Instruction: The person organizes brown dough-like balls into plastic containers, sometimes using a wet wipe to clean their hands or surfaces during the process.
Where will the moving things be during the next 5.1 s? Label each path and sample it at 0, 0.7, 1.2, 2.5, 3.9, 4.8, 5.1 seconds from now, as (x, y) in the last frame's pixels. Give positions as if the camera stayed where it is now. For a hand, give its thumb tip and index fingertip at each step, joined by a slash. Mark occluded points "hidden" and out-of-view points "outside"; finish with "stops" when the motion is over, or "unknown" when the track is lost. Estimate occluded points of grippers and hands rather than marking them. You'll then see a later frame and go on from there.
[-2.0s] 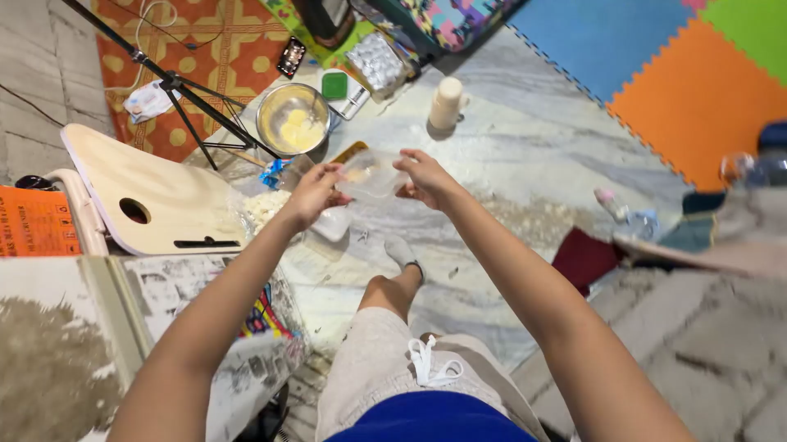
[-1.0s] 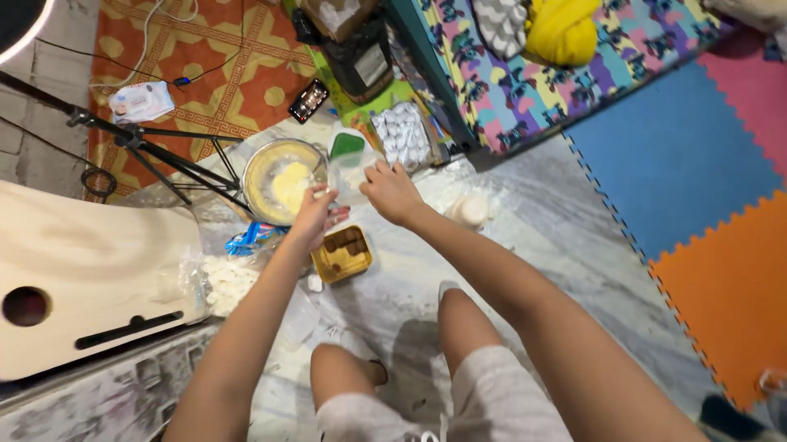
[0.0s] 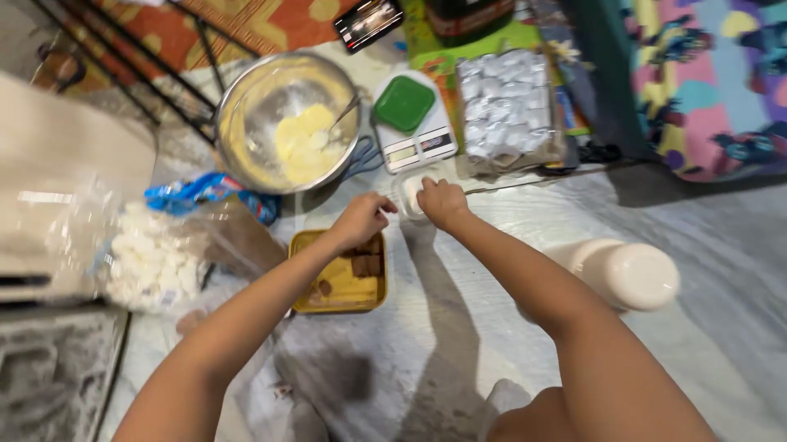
small clear square container: (424, 194) (544, 130) stops
stack of clear rectangular containers: outside outside (414, 216) (677, 184) (652, 146) stops
clear rectangular container: outside outside (414, 213) (684, 180) (697, 137) stops
clear rectangular lid: outside outside (415, 211) (698, 180) (676, 137) (667, 141) (681, 136)
cream thermos flask: (615, 275) (615, 275) (615, 275) (615, 275) (730, 180) outside outside
light brown dough ball: (192, 323) (306, 247) (367, 208) (625, 147) (665, 113) stops
left hand: (383, 220)/(391, 211) (360, 199)/(354, 193) (331, 215)/(346, 223) (573, 136)/(593, 170) (744, 224)/(709, 184) (628, 130)/(615, 123) (643, 139)/(631, 126)
right hand: (434, 206)/(429, 200) (409, 220)/(409, 216) (402, 194)/(402, 197) (683, 142)/(623, 157) outside (705, 140)/(707, 137) (715, 131)/(723, 124)

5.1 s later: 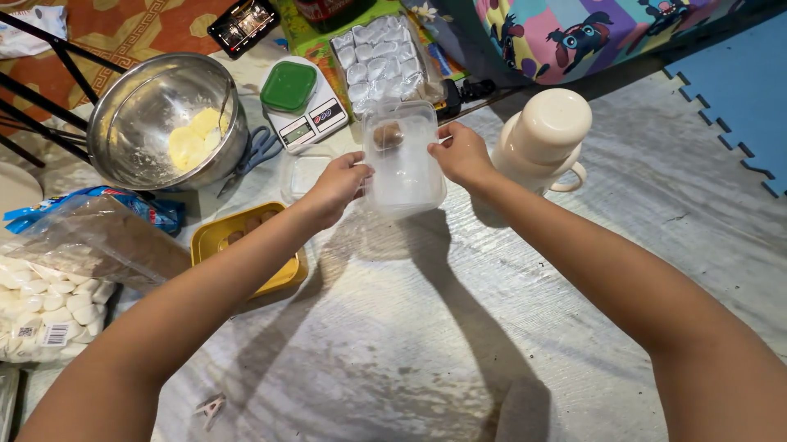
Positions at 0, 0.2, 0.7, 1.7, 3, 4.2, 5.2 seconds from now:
clear rectangular lid: (405, 157) (399, 152) (401, 158) (381, 221) (384, 291) stops
stack of white paper cups: (196, 311) (196, 311) (196, 311) (196, 311) (195, 314) (313, 183) (335, 191)
white paper cup: hidden hidden hidden hidden hidden (309, 182) (387, 177)
left hand: (370, 168)/(368, 155) (368, 169)/(364, 154) (367, 178)/(369, 157) (326, 230)/(333, 221) (173, 307)/(162, 305) (297, 167)/(313, 170) (325, 169)/(341, 176)
right hand: (431, 146)/(440, 136) (432, 148)/(440, 136) (445, 165)/(447, 155) (425, 149)/(429, 123) (209, 258)/(196, 258) (318, 195)/(317, 186) (395, 182)/(398, 175)

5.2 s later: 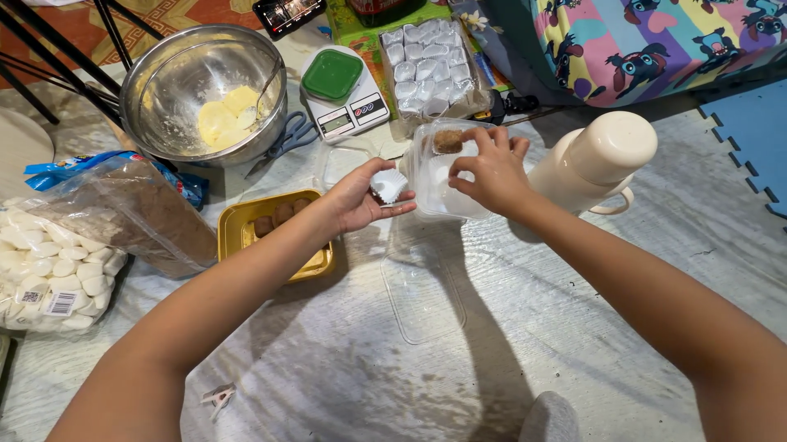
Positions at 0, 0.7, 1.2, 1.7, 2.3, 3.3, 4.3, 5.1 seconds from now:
stack of white paper cups: (389, 185) (387, 191) (263, 183) (222, 198) (219, 196) (337, 174) (357, 171) (371, 172)
brown dough ball: hidden hidden hidden hidden (306, 234) (438, 156) (447, 166) (450, 157)
left hand: (389, 163)/(400, 172) (391, 167)/(400, 178) (267, 157)/(273, 164) (226, 173)/(235, 180) (225, 170)/(230, 176) (352, 146)/(359, 152) (367, 145)/(373, 154) (380, 147)/(384, 155)
right hand: (453, 185)/(458, 178) (444, 185)/(452, 162) (331, 228)/(327, 212) (297, 225)/(279, 207) (299, 228)/(284, 199) (454, 169)/(431, 148) (467, 196)/(464, 186) (455, 198)/(461, 190)

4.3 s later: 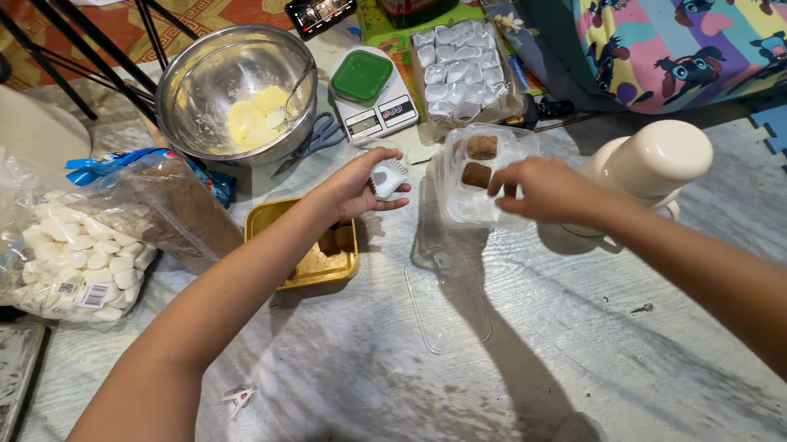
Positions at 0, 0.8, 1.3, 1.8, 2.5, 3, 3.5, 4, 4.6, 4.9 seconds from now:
clear rectangular container: (491, 176) (491, 175) (482, 179) (491, 180) (488, 176) (493, 178) (493, 178) (487, 175) (574, 249) (545, 282)
stack of white paper cups: (389, 178) (400, 179) (408, 186) (430, 190) (437, 197) (419, 226) (412, 249) (422, 235) (445, 265) (454, 289)
white paper cup: (476, 182) (478, 172) (472, 176) (477, 176) (474, 175) (481, 176) (481, 176) (477, 174) (563, 250) (544, 284)
light brown dough ball: (482, 146) (484, 143) (479, 147) (484, 147) (476, 144) (484, 146) (484, 146) (480, 144) (560, 215) (542, 255)
brown dough ball: (477, 174) (480, 165) (474, 168) (478, 169) (475, 167) (482, 169) (482, 169) (478, 167) (562, 243) (544, 276)
left hand: (396, 152)/(401, 160) (409, 154)/(412, 161) (418, 162)/(421, 168) (440, 165)/(443, 171) (448, 173)/(450, 175) (429, 205)/(428, 219) (423, 233)/(424, 236) (434, 218)/(435, 220) (458, 255)/(461, 255) (471, 281)/(473, 278)
right hand: (499, 206)/(495, 196) (484, 208)/(490, 200) (505, 172)/(505, 159) (504, 163)/(515, 147) (520, 159)/(537, 149) (526, 171)/(538, 158) (529, 182)/(556, 165) (518, 181)/(543, 152) (621, 265)/(656, 233) (591, 303)/(617, 278)

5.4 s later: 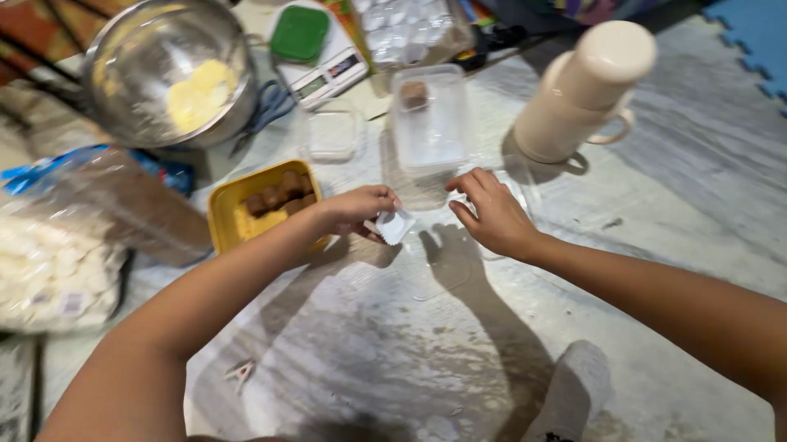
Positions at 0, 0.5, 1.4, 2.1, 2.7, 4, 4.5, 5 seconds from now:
stack of white paper cups: (395, 225) (412, 220) (438, 203) (441, 210) (452, 212) (442, 203) (446, 205) (448, 207)
white paper cup: hidden hidden hidden hidden (470, 207) (517, 231) (504, 227) (502, 231)
left hand: (396, 208)/(399, 209) (414, 217)/(412, 204) (445, 193)/(438, 187) (453, 198)/(447, 191) (461, 198)/(457, 195) (446, 197)/(442, 196) (451, 197)/(445, 195) (418, 202)/(411, 196)
right hand: (453, 206)/(453, 189) (454, 216)/(450, 200) (525, 208)/(516, 199) (522, 198)/(512, 187) (502, 192)/(489, 187) (540, 215)/(532, 215) (517, 220)/(507, 213) (483, 199)/(477, 204)

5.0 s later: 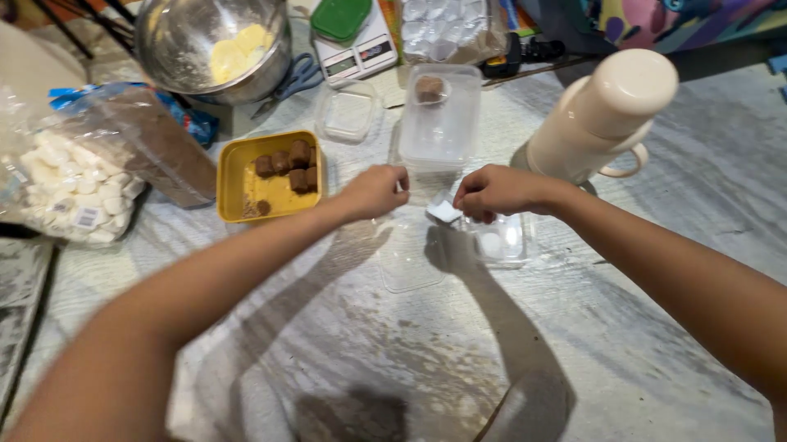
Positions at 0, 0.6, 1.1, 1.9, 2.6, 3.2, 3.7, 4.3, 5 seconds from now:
white paper cup: (491, 243) (491, 243) (491, 243) (491, 243) (491, 243) (491, 243) (483, 250) (476, 246) (475, 239)
brown dough ball: hidden hidden (283, 153) (293, 152) (489, 234) (485, 246) (483, 243) (476, 239) (476, 232)
left hand: (405, 197)/(401, 190) (252, 165)/(243, 152) (241, 152)/(241, 135) (254, 133)/(254, 123) (435, 223)/(435, 221) (441, 222)/(438, 222) (443, 218)/(439, 219) (444, 222)/(445, 218) (454, 225)/(455, 214)
right hand: (463, 206)/(460, 211) (313, 172)/(306, 149) (273, 165)/(298, 151) (290, 149)/(311, 156) (492, 249)/(500, 233) (494, 257)/(491, 238) (487, 256)/(491, 237) (488, 254)/(505, 226) (495, 252)/(497, 233)

